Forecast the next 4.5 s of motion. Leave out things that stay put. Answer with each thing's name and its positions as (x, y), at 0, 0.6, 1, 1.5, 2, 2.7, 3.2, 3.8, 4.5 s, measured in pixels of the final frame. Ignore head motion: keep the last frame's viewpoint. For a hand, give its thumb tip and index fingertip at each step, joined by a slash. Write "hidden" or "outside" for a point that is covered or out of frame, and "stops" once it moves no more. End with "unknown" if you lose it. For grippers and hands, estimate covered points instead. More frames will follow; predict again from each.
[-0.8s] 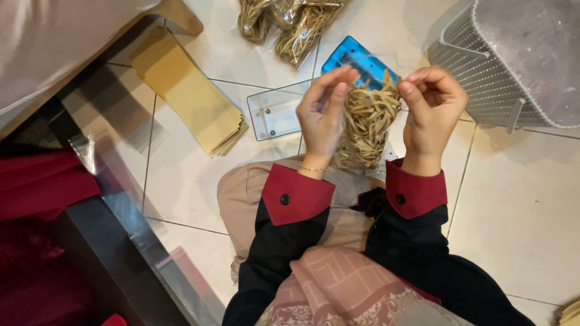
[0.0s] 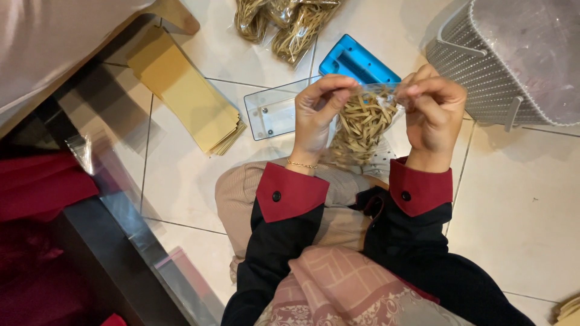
clear plastic bag of snack sticks: (362, 127) (361, 127) (357, 129) (359, 124) (357, 124) (328, 101) (317, 90) (352, 91) hidden
left hand: (348, 90)/(350, 81) (351, 90)/(356, 85) (340, 95)/(337, 102) (305, 82)/(337, 50) (335, 79)/(350, 60) (266, 78)/(286, 52) (320, 73)/(286, 55) (246, 73)/(234, 68) (258, 80)/(263, 62)
right hand: (407, 90)/(412, 91) (408, 88)/(405, 75) (403, 97)/(398, 99) (383, 92)/(394, 80) (401, 81)/(404, 76) (324, 130)/(338, 63) (344, 134)/(341, 90) (366, 127)/(366, 94) (340, 123)/(339, 112)

